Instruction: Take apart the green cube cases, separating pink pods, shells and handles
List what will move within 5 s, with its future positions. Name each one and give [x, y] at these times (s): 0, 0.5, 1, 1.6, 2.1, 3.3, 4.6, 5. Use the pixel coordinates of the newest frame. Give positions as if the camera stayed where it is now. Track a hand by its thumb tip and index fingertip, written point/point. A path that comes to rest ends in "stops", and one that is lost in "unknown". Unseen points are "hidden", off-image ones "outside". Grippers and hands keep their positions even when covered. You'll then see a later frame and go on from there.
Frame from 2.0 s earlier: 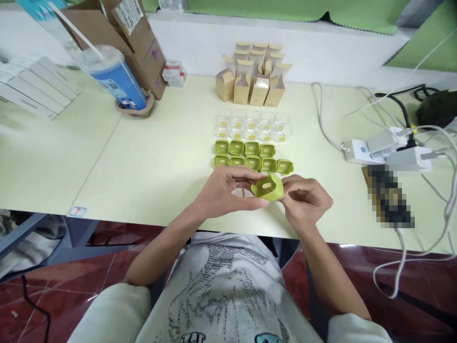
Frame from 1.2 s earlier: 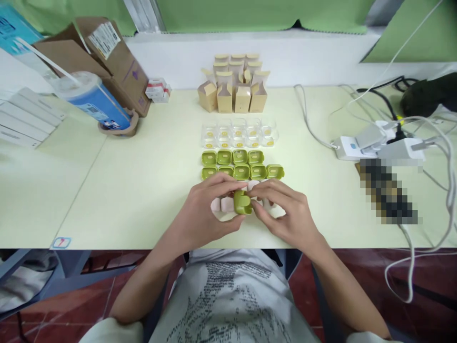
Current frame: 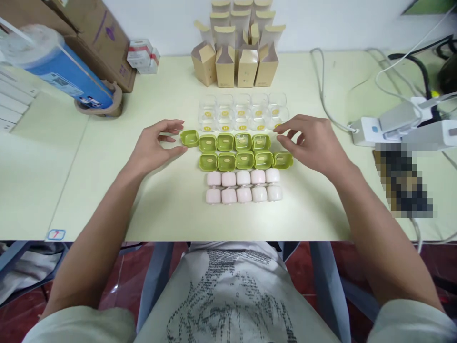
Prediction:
green cube shell: [243, 142] [245, 144] [253, 123] [242, 166] [218, 166] [251, 191] [263, 193] [254, 187]
green cube shell: [261, 142] [264, 140] [267, 138] [258, 194] [304, 184] hidden hidden [293, 191]
left hand: [196, 147]/[185, 126] [176, 138]/[174, 131] [160, 129]/[165, 127] [257, 179]/[239, 149] [232, 188]/[217, 134] [259, 210]/[259, 172] [254, 193]/[262, 183] [254, 191]/[260, 170]
right hand: [281, 139]/[273, 138] [264, 139]/[244, 145] [276, 127]/[263, 137] [251, 179]/[248, 168] [311, 181]/[299, 179] [265, 195]/[258, 201] [253, 202]/[263, 178] [257, 192]/[249, 175]

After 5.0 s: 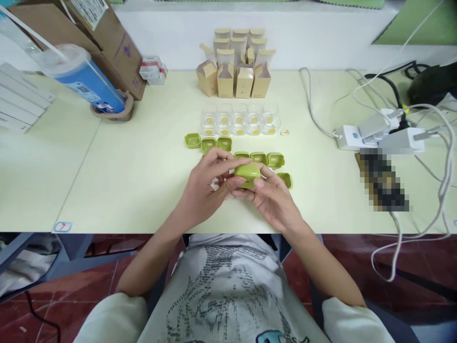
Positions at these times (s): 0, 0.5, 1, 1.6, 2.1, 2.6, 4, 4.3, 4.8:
green cube shell: [247, 175] [222, 156] [224, 158] [178, 149] [191, 160] stops
green cube shell: [284, 180] [284, 180] [284, 180] [280, 181] [295, 176] [243, 179] [251, 204] [243, 222] [240, 231]
small yellow loop handle: hidden hidden hidden hidden [294, 174] [258, 179] hidden hidden hidden
left hand: [248, 181]/[253, 164] [221, 158]/[226, 146] [224, 158]/[227, 147] [184, 153]/[179, 155] [207, 164]/[208, 152] [254, 198]/[253, 162] [259, 228]/[268, 187] [242, 242]/[253, 188] [233, 256]/[253, 198]
right hand: [250, 180]/[244, 170] [290, 141]/[291, 138] [286, 144]/[282, 142] [282, 182]/[288, 171] [281, 191]/[290, 164] [250, 199]/[257, 176] [251, 219]/[259, 177] [241, 229]/[223, 218] [249, 217]/[238, 221]

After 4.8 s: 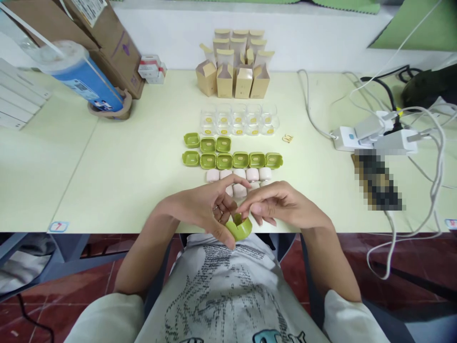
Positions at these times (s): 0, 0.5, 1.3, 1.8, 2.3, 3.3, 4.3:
green cube shell: [239, 227] [234, 192] [191, 177] [189, 175] [188, 171] stops
green cube shell: [208, 145] [208, 145] [208, 145] [208, 145] [208, 145] [208, 125] [258, 179]
green cube shell: [223, 144] [223, 144] [223, 144] [223, 144] [223, 144] [222, 138] [238, 187]
small yellow loop handle: hidden hidden [301, 155] [316, 136] [296, 134] hidden [306, 136]
left hand: [232, 252]/[252, 195] [241, 191]/[238, 183] [200, 186]/[195, 164] [193, 184]/[180, 163] [195, 178]/[182, 155] [171, 174]/[166, 160] [277, 199]/[275, 163]
right hand: [248, 213]/[237, 217] [237, 178]/[236, 186] [285, 152]/[286, 161] [305, 133]/[301, 133] [302, 136]/[299, 133] [218, 119]/[212, 122] [239, 194]/[242, 187]

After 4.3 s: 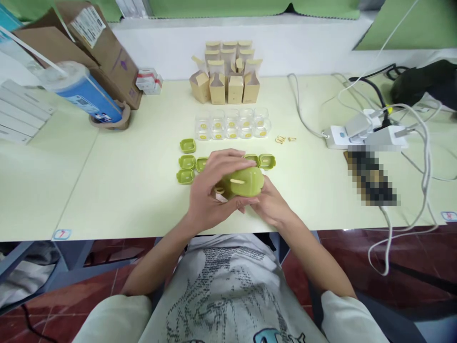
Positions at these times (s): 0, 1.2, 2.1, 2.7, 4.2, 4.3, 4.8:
green cube shell: [246, 181] [228, 186] [242, 177] [244, 173] [242, 190] [237, 189] [184, 199]
green cube shell: [227, 189] [265, 188] [262, 187] [258, 190] [266, 193] [268, 190] [309, 155]
small yellow loop handle: [238, 181] hidden [240, 186] hidden hidden hidden [290, 148]
small yellow loop handle: [220, 192] hidden hidden [249, 201] [262, 206] [265, 202] [276, 183]
left hand: [264, 199]/[259, 165] [241, 192]/[250, 172] [241, 182]/[242, 168] [245, 179]/[242, 170] [243, 178]/[247, 182] [235, 183]/[240, 182] [183, 206]/[187, 206]
right hand: [229, 196]/[234, 189] [233, 193]/[244, 198] [226, 191]/[253, 184] [234, 183]/[250, 185] [240, 205]/[242, 189] [240, 199]/[243, 186] [283, 141]/[298, 147]

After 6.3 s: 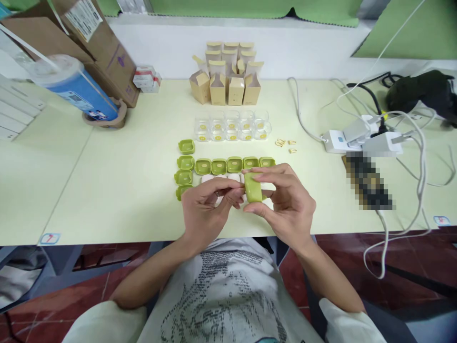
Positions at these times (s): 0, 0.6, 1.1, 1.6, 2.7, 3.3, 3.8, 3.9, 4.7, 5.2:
green cube shell: [253, 187] [244, 204] [247, 203] [232, 191] [226, 180] [227, 180] [223, 178] [222, 179] [219, 175] [202, 165]
small yellow loop handle: [242, 188] hidden hidden [289, 163] [293, 142] [282, 142] hidden hidden hidden hidden
left hand: [248, 186]/[244, 191] [250, 221]/[240, 184] [250, 219]/[241, 192] [239, 207]/[229, 179] [233, 195]/[221, 172] [236, 196]/[221, 173] [232, 197]/[217, 170] [231, 195]/[216, 170] [228, 194]/[212, 168] [211, 183]/[192, 159]
right hand: [237, 210]/[253, 179] [230, 231]/[248, 201] [245, 206]/[247, 203] [287, 161]/[290, 165] [294, 142]/[294, 138] [283, 145]/[279, 147] [290, 138]/[285, 138] [298, 139]/[295, 137] [293, 142]/[288, 148] [301, 139]/[291, 140]

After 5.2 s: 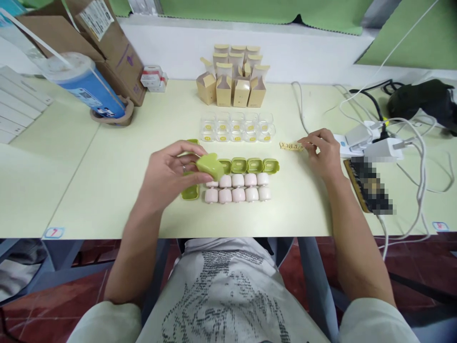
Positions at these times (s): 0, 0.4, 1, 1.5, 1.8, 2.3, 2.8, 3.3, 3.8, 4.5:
green cube shell: [188, 161] [188, 161] [188, 161] [188, 161] [188, 161] [181, 158] [177, 157] [182, 155] stops
green cube shell: [186, 176] [186, 176] [186, 176] [186, 176] [186, 176] [186, 176] [186, 176] [182, 181] [221, 147] hidden
green cube shell: [191, 191] [191, 191] [191, 191] [191, 191] [191, 191] [191, 191] [191, 191] [183, 195] [149, 162] [150, 160]
green cube shell: [210, 166] [161, 167] [174, 160] [171, 160] [172, 159] [168, 159] stops
left hand: [218, 184]/[201, 159] [168, 170]/[162, 168] [177, 167]/[177, 158] [173, 164]/[177, 160] [169, 165]/[177, 160] [173, 163]/[175, 159] [169, 163]/[172, 158] [172, 196]/[176, 195] [143, 152]/[146, 154] [173, 163]/[170, 160]
right hand: [304, 143]/[295, 144] [261, 157]/[249, 161] [206, 148]/[192, 152] [213, 147]/[207, 156] [208, 147]/[202, 156] [196, 152]/[189, 159] [184, 155]/[183, 162] [193, 171]/[191, 185] [234, 144]/[230, 155] [220, 150]/[214, 156]

